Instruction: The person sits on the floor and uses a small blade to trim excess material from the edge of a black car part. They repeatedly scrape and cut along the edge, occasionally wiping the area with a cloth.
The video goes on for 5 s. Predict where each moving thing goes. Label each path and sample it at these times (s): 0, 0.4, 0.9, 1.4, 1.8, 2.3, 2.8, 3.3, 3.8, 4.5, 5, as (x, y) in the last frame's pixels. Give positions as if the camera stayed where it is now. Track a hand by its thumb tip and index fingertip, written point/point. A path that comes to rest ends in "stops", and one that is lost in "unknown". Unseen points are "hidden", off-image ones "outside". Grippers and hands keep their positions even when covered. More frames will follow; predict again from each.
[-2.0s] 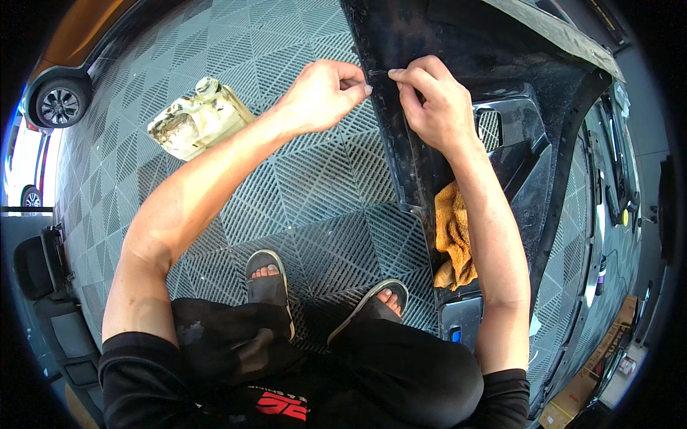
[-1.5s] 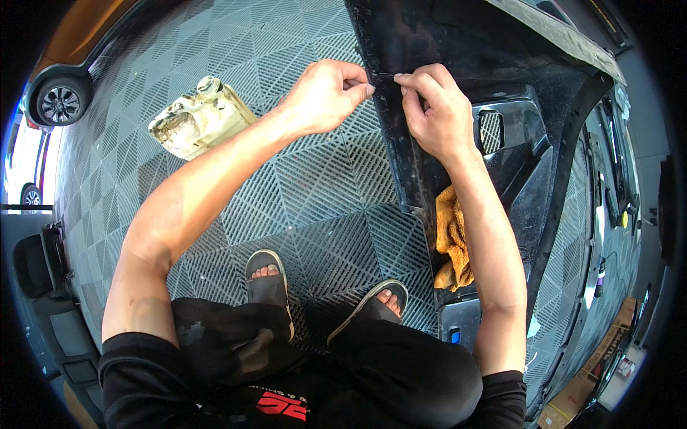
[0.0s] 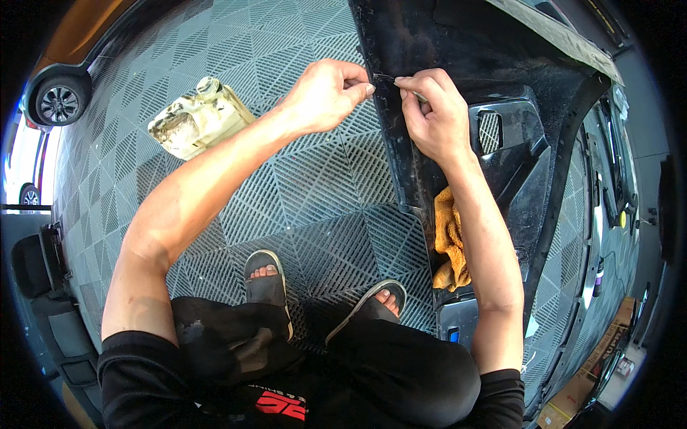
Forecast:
small silver utility knife: (404, 84) (403, 85) (402, 87) (401, 87) (403, 86) (406, 109) (409, 118) (412, 131) (415, 144) (419, 157) (418, 162)
right hand: (404, 93)/(398, 82) (405, 95)/(398, 84) (406, 96)/(398, 87) (405, 95)/(396, 86) (407, 95)/(398, 86) (410, 115)/(402, 108) (413, 124)/(405, 118) (416, 137)/(407, 130) (418, 148)/(410, 141) (421, 163)/(416, 154) (421, 167)/(414, 161)

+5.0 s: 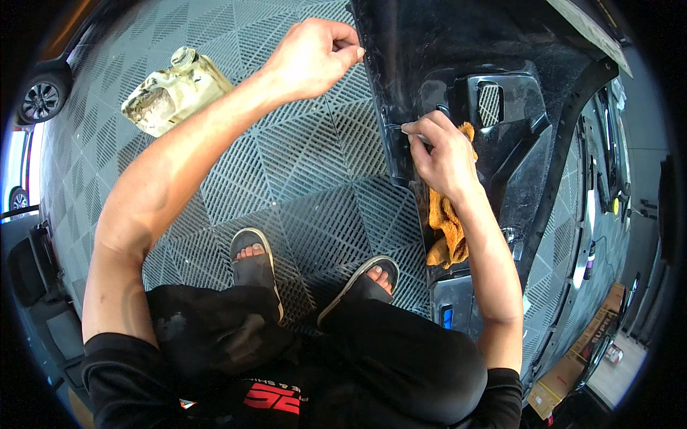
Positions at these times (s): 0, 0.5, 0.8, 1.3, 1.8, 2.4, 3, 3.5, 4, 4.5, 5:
small silver utility knife: (412, 132) (422, 152) (413, 114) (412, 132) (417, 164) (416, 161) (420, 165) (422, 174) stops
right hand: (416, 137)/(408, 131) (426, 155)/(418, 146) (412, 117)/(406, 108) (417, 139)/(409, 130) (420, 170)/(415, 164) (419, 166)/(412, 161) (423, 170)/(417, 163) (425, 179)/(418, 173) (422, 179)/(416, 172) (422, 183)/(416, 176) (420, 177)/(415, 172)

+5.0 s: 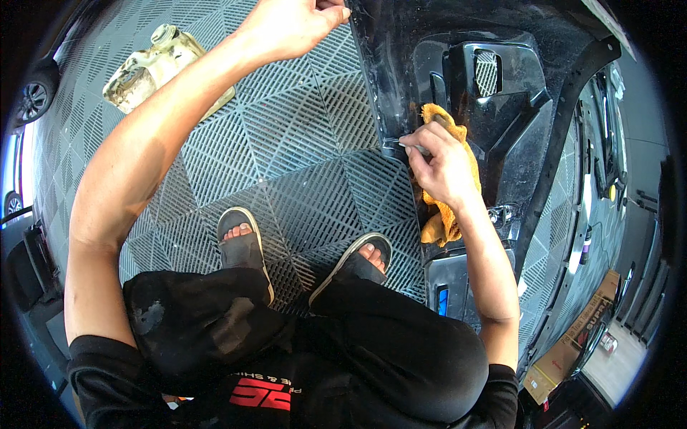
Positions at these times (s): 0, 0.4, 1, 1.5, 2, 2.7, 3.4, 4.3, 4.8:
small silver utility knife: (411, 145) (414, 145) (424, 126) (436, 134) (434, 144) (430, 151) (430, 154) (422, 152) (424, 153)
left hand: (341, 15)/(331, 19) (342, 14)/(332, 18) (351, 113)/(357, 102) (358, 151)/(378, 145) (367, 150)/(363, 139) (348, 122)/(370, 117) (293, 133)/(291, 124) (357, 104)/(350, 114) (323, 111)/(321, 118)
right hand: (413, 148)/(407, 143) (416, 149)/(410, 141) (427, 135)/(425, 124) (436, 143)/(436, 133) (434, 152)/(433, 140) (430, 156)/(428, 145) (430, 158)/(429, 147) (421, 158)/(421, 147) (423, 159)/(422, 149)

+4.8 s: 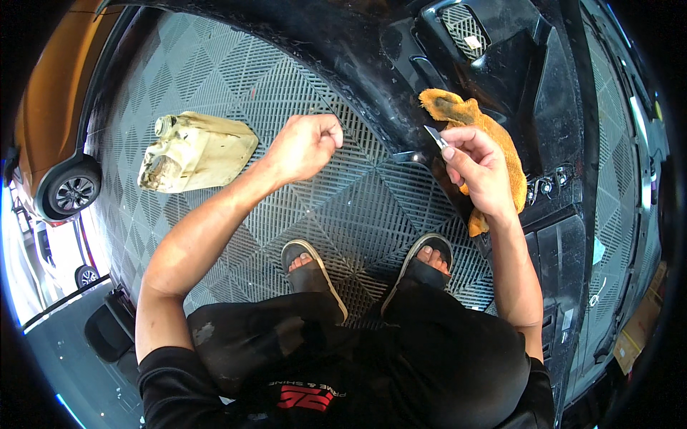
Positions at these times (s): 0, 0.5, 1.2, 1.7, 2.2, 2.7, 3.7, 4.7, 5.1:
small silver utility knife: (442, 144) (437, 142) (442, 144) (439, 143) (435, 146) (435, 147) (445, 136) (324, 48) (293, 37)
left hand: (329, 137)/(333, 143) (381, 105)/(352, 133) (330, 143)/(328, 141) (342, 89)/(317, 95) outside/(233, 32) (303, 45)/(288, 72) (308, 56)/(305, 62) (332, 95)/(328, 65) (327, 89)/(320, 43)
right hand: (442, 151)/(440, 140) (439, 150)/(434, 138) (442, 150)/(439, 138) (439, 149)/(436, 138) (433, 152)/(433, 140) (434, 152)/(433, 141) (442, 141)/(438, 129) (335, 62)/(299, 33) (311, 46)/(258, 27)

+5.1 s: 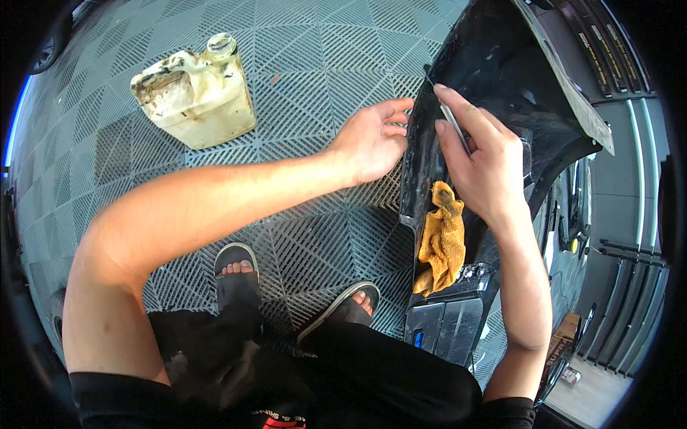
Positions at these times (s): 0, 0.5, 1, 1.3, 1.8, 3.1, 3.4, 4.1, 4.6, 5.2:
small silver utility knife: (448, 113) (481, 99) (493, 118) (477, 111) (497, 94) (503, 53) (499, 51) (487, 52) (478, 70) (458, 98)
left hand: (398, 143)/(408, 103) (425, 83)/(429, 63) (438, 83)/(439, 70) (438, 81)/(448, 76) (429, 48)/(462, 80) (463, 45)/(463, 29) (455, 49)/(458, 35) (454, 53)/(458, 41) (442, 80)/(446, 66) (402, 69)/(432, 56)
right hand: (447, 125)/(438, 83) (475, 121)/(475, 73) (486, 134)/(494, 97) (470, 121)/(479, 94) (499, 103)/(499, 73) (490, 68)/(502, 33) (491, 66)/(497, 33) (486, 68)/(483, 32) (479, 81)/(474, 46) (458, 110)/(453, 80)

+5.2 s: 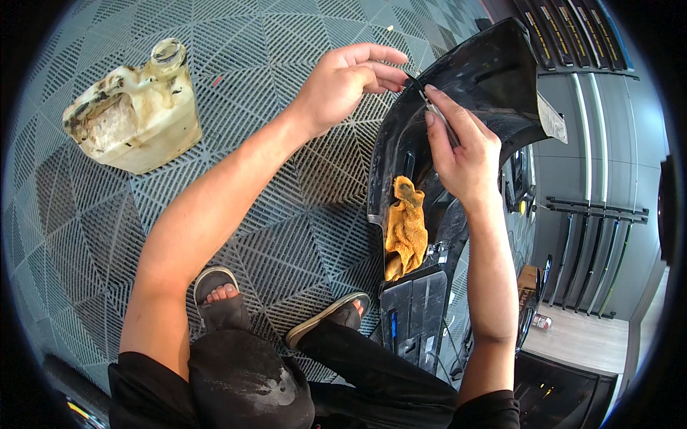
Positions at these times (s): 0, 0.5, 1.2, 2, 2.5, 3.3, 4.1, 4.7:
small silver utility knife: (433, 107) (429, 100) (424, 109) (424, 110) (429, 116) (442, 142) (442, 135) (420, 116)
left hand: (374, 75)/(404, 60) (402, 109)/(402, 90) (416, 28)/(431, 25) (472, 50)/(466, 56) (476, 50)/(472, 54) (422, 79)/(409, 89) (397, 72)/(398, 92) (327, 136)/(332, 114)
right hand: (431, 118)/(428, 89) (426, 112)/(431, 83) (417, 120)/(424, 95) (422, 119)/(425, 93) (424, 125)/(429, 100) (438, 155)/(443, 129) (437, 146)/(445, 122) (414, 129)/(420, 104)

